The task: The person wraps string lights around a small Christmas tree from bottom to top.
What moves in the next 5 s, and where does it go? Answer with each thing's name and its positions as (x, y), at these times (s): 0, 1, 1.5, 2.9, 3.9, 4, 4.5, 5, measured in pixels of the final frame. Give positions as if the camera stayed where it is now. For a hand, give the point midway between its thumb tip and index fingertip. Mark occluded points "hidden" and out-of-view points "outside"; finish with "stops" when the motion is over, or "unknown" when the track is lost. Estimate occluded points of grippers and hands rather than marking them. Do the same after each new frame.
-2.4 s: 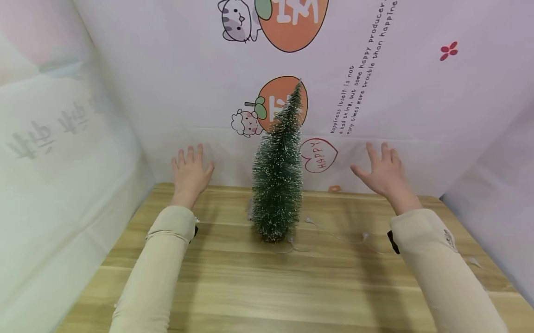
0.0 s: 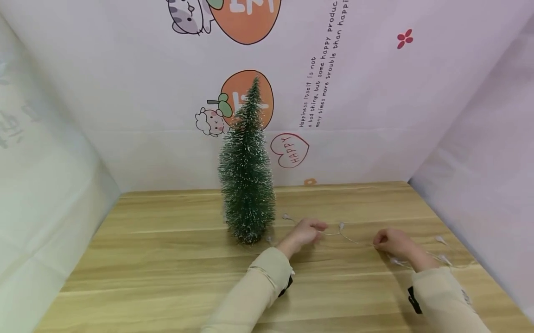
clear string lights with small bulbs: (355, 240) (350, 214) (345, 207) (357, 166) (358, 162) (356, 159) (350, 146) (341, 156)
left hand: (329, 232) (332, 208) (345, 209) (326, 171) (340, 169) (343, 157) (359, 146) (358, 139)
right hand: (382, 246) (367, 207) (354, 205) (421, 174) (390, 130) (384, 129) (367, 136) (385, 154)

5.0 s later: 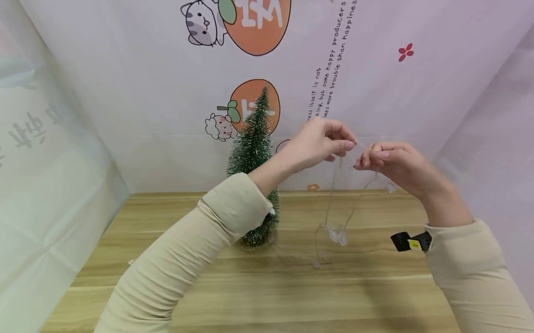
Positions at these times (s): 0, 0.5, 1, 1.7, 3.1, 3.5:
clear string lights with small bulbs: (343, 161) (364, 135) (369, 133) (355, 102) (345, 98) (345, 88)
left hand: (359, 145) (346, 136) (344, 139) (351, 102) (322, 61) (321, 54)
right hand: (385, 160) (405, 148) (408, 142) (391, 137) (420, 138) (430, 113)

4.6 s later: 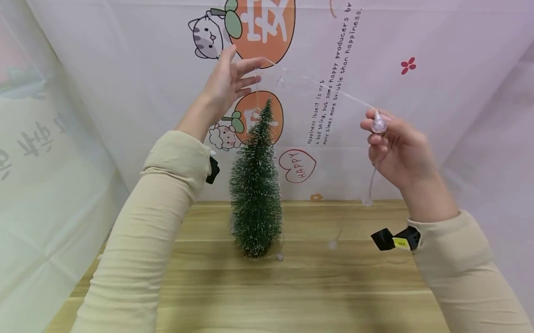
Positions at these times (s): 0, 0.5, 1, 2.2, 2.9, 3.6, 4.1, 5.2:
clear string lights with small bulbs: (288, 72) (256, 74) (230, 112) (243, 170) (256, 181) (266, 201) (289, 224) (315, 229)
left hand: (256, 52) (226, 64) (201, 86) (207, 167) (211, 188) (234, 201) (245, 200) (347, 143)
right hand: (382, 117) (344, 97) (305, 107) (310, 177) (375, 179) (408, 156) (421, 147) (391, 143)

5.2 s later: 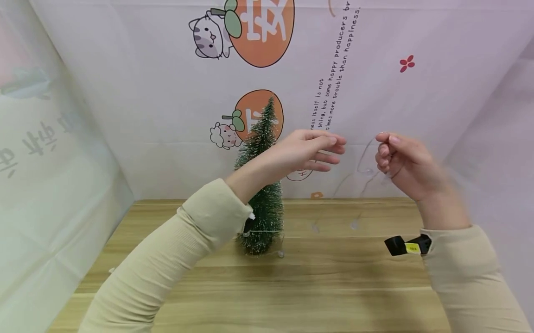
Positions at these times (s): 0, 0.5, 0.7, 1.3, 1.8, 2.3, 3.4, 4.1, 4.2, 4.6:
clear string lights with small bulbs: (315, 226) (323, 196) (324, 194) (321, 165) (309, 140) (312, 127) (304, 103) (291, 71) (290, 72) (267, 77)
left hand: (346, 141) (354, 133) (353, 131) (360, 141) (342, 108) (333, 109) (316, 65) (282, 61) (278, 64) (253, 75)
right hand: (390, 140) (373, 143) (372, 144) (373, 149) (374, 149) (381, 134) (366, 124) (378, 105) (376, 104) (355, 91)

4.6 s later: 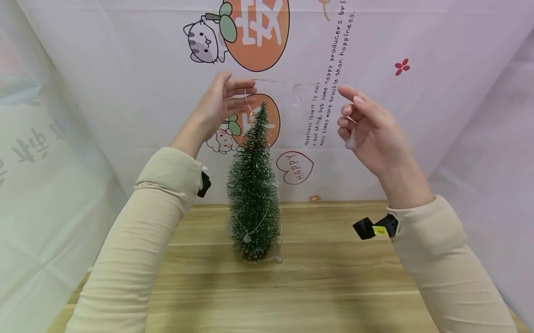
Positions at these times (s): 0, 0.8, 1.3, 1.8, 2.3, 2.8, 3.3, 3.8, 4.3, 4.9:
clear string lights with small bulbs: (263, 80) (264, 93) (259, 123) (258, 133) (257, 140) stops
left hand: (249, 78) (227, 104) (224, 123) (223, 142) (228, 151) (241, 154) (237, 152) (237, 155) (237, 160) (237, 163)
right hand: (352, 93) (315, 84) (308, 108) (338, 121) (352, 130) (365, 131) (357, 131) (351, 125) (346, 130) (341, 117)

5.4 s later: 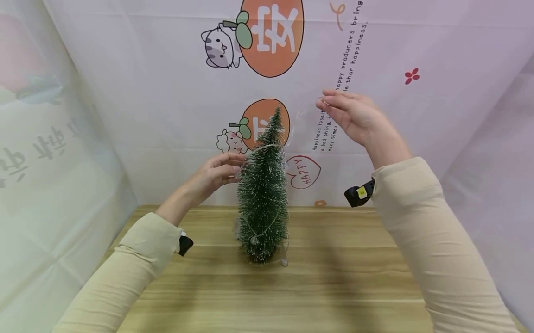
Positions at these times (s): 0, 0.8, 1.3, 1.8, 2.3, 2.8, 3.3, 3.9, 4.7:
left hand: (247, 165) (249, 169) (249, 168) (250, 169) (250, 169) (254, 169) (255, 170) stops
right hand: (325, 93) (300, 110) (307, 128) (300, 107) (290, 93) (283, 89) (280, 87) stops

